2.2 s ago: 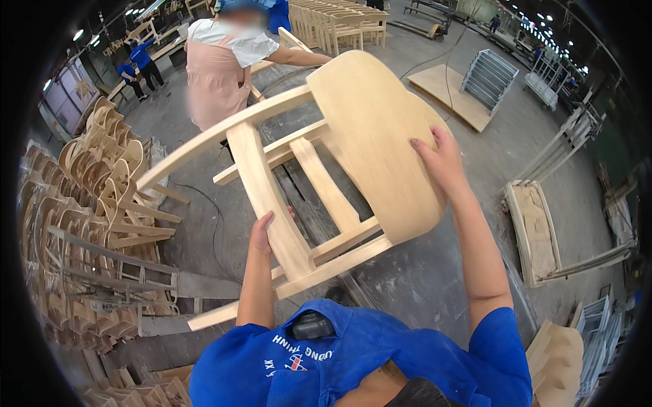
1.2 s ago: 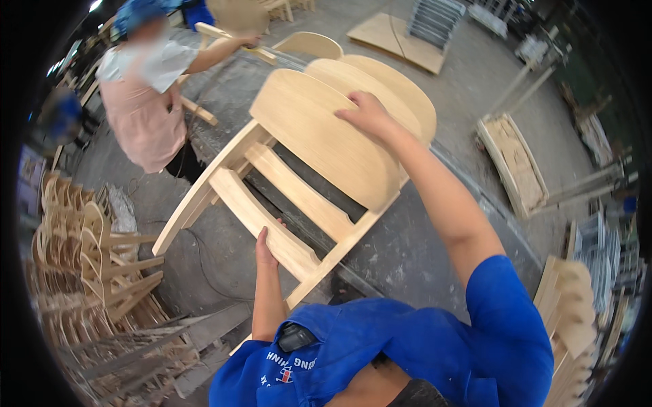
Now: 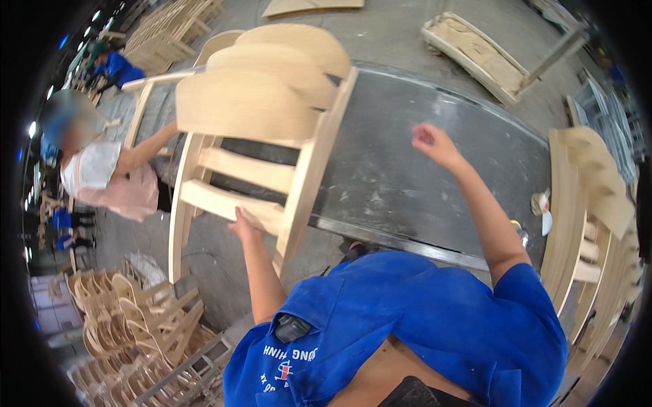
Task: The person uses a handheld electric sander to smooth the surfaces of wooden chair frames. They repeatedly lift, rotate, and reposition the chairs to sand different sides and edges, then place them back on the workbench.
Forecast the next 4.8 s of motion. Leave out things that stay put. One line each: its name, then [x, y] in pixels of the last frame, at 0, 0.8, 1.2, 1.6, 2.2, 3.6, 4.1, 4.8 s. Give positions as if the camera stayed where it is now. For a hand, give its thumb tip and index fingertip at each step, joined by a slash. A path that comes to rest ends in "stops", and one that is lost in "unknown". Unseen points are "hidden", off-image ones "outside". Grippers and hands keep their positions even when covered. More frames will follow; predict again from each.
wooden chair frame with curved backrest: [603, 244] [603, 244] [603, 244] [589, 236] [585, 239] [529, 47] [510, 47] [566, 82]
left hand: [233, 208]/[228, 220] [405, 152]/[401, 140] [434, 163]/[431, 154] [462, 179]/[457, 172] [462, 195]/[457, 186] [244, 177]/[235, 99] [157, 189]/[146, 76] [394, 31]/outside
right hand: [410, 143]/[409, 131] [513, 258]/[513, 255] [577, 292]/[574, 288] [580, 274]/[573, 272] [581, 275]/[575, 270] [590, 175]/[590, 155] [557, 142]/[550, 126] [614, 192]/[620, 186]

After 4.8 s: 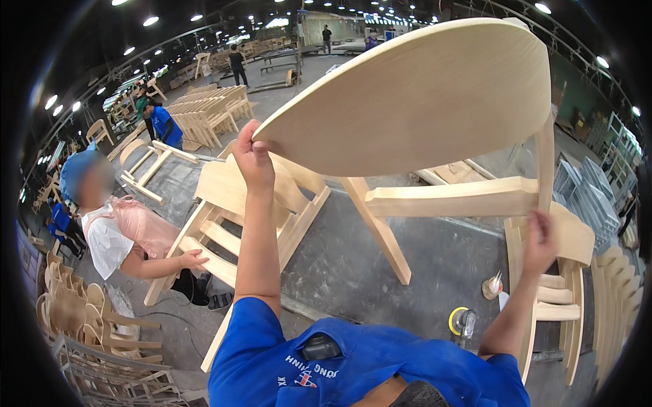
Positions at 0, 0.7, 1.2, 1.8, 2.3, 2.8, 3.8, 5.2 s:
wooden chair frame with curved backrest: [433, 153] [464, 191] [451, 195] [435, 159] [429, 158] [432, 157] [428, 159] [428, 163]
handheld sander with yellow disc: [463, 323] [463, 323] [463, 323] [461, 320] [459, 317] [462, 206] [376, 189] [406, 202]
left hand: [258, 148]/[265, 118] [375, 153]/[298, 123] [456, 161]/[385, 138] [407, 65]/[374, 70] [408, 56]/[379, 62] [407, 58]/[382, 62] [427, 64]/[397, 62] [416, 63]/[387, 62]
right hand: [526, 219]/[533, 211] [531, 238]/[538, 230] [492, 227]/[497, 221] [444, 332]/[464, 313] [458, 322]/[469, 307] [453, 218]/[468, 200] [373, 204]/[361, 189] [398, 218]/[396, 197]

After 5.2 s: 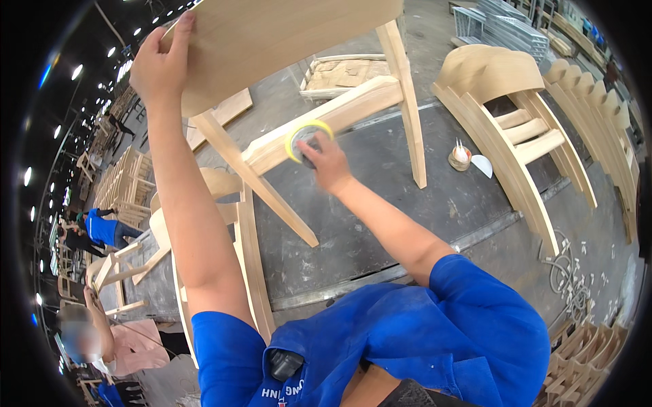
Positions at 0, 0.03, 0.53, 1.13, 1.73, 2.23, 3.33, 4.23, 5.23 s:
wooden chair frame with curved backrest: [306, 86] [306, 85] [304, 81] [301, 81] [291, 81] [298, 85] [287, 83] [324, 69] [301, 78]
handheld sander with yellow disc: [309, 142] [315, 138] [370, 103] [359, 108] [278, 146] [330, 123] [276, 151] [368, 111] [401, 35]
left hand: [193, 14]/[174, 38] [192, 15]/[174, 40] [191, 15]/[173, 46] [193, 13]/[173, 39] [194, 12]/[169, 44] [192, 13]/[167, 43] [199, 11]/[175, 42] [166, 27]/[161, 55] [123, 73]/[127, 69]
right hand: [316, 159]/[297, 144] [322, 157]/[305, 138] [370, 119]/[378, 92] [359, 126]/[364, 98] [288, 162]/[264, 152] [340, 144]/[326, 119] [283, 165]/[260, 160] [372, 133]/[366, 104] [401, 52]/[396, 26]

